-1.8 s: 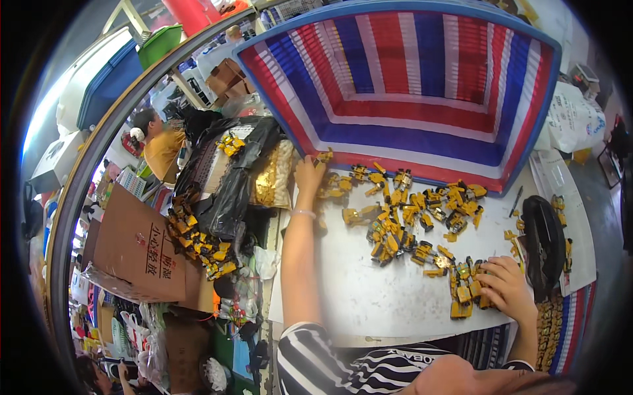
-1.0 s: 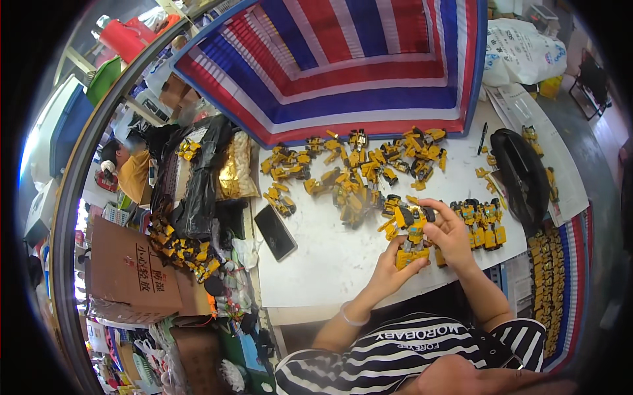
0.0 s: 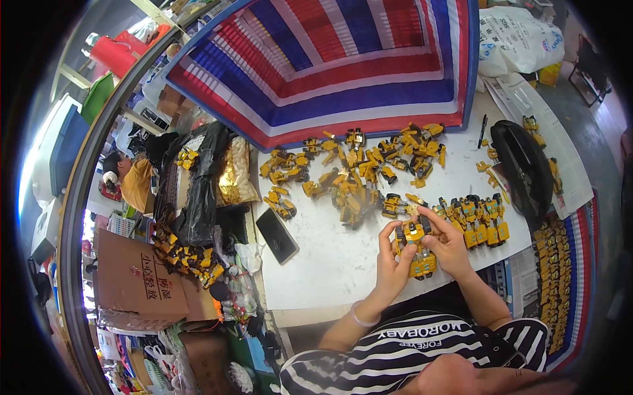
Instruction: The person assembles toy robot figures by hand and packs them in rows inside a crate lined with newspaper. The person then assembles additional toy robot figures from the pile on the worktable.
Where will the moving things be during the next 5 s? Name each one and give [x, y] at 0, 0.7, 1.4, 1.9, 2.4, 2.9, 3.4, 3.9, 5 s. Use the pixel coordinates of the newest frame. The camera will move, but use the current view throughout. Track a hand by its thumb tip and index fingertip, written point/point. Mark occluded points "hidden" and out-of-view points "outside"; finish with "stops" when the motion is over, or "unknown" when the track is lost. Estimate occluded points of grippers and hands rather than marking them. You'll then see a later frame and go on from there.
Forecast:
yellow toy robot figure: [416, 247] [414, 243] [393, 223] [396, 226] [395, 226] [405, 223] [481, 218] stops
yellow toy robot figure: [402, 206] [402, 206] [402, 206] [402, 206] [402, 206] [402, 206] [402, 206] [404, 206] [407, 244]
left hand: [411, 243]/[398, 221] [412, 239]/[397, 216] [404, 236]/[397, 220] [405, 241]/[399, 225] [399, 240]/[393, 221] [409, 242]/[400, 222] [400, 238]/[393, 217] [407, 218]/[403, 196] [405, 242]/[391, 219]
right hand: [423, 237]/[421, 208] [419, 238]/[419, 209] [419, 243]/[430, 207] [412, 248]/[422, 219] [401, 259]/[412, 217] [410, 254]/[423, 219] [490, 228]/[494, 214] [482, 230]/[485, 216] [416, 240]/[416, 215]

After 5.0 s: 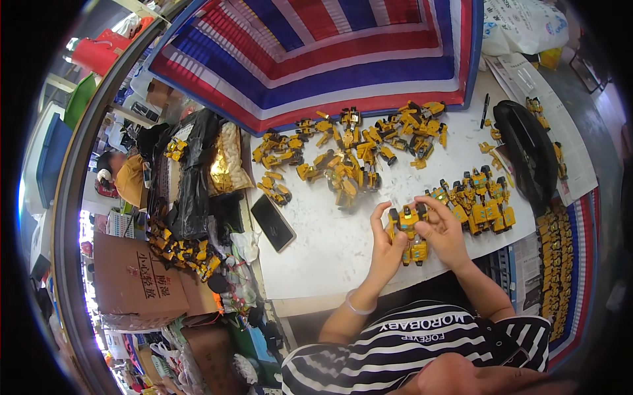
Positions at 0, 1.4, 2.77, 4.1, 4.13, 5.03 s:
yellow toy robot figure: [339, 174] [339, 174] [337, 170] [408, 232] [408, 232] [386, 219]
left hand: [406, 228]/[390, 203] [413, 244]/[404, 229] [344, 168]/[324, 156] [409, 232]/[389, 201] [411, 234]/[389, 201] [396, 227]/[389, 213]
right hand: [418, 225]/[417, 199] [494, 272]/[479, 263] [507, 315]/[475, 320] [420, 217]/[415, 195] [420, 216]/[415, 194] [403, 244]/[414, 213]

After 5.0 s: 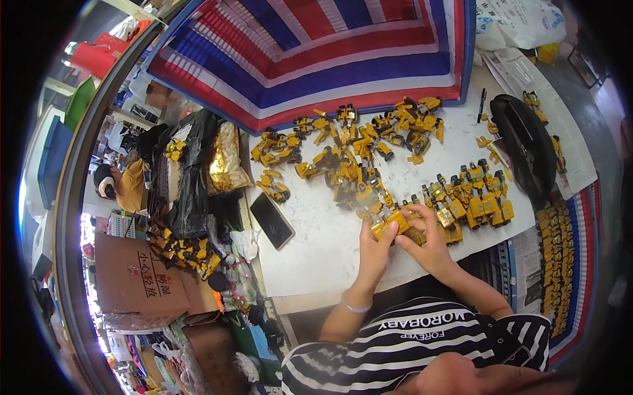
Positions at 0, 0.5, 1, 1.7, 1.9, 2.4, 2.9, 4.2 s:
yellow toy robot figure: [382, 213] [383, 214] [389, 221] [419, 222] [420, 220] [418, 223] hidden hidden
yellow toy robot figure: [395, 122] [395, 122] [395, 122] [395, 122] [395, 122] [390, 131] [407, 221] [404, 214]
left hand: [393, 221]/[385, 208] [392, 221]/[386, 205] [398, 230]/[393, 212] [417, 228]/[407, 232] [415, 228]/[404, 232] [384, 224]/[372, 213] [391, 215]/[386, 196] [417, 227]/[382, 182]
right hand: [401, 239]/[411, 208] [401, 240]/[413, 205] [396, 250]/[410, 211] [437, 243]/[439, 226] [426, 199]/[424, 180] [395, 133]/[385, 118] [413, 228]/[408, 187] [413, 212]/[410, 178]

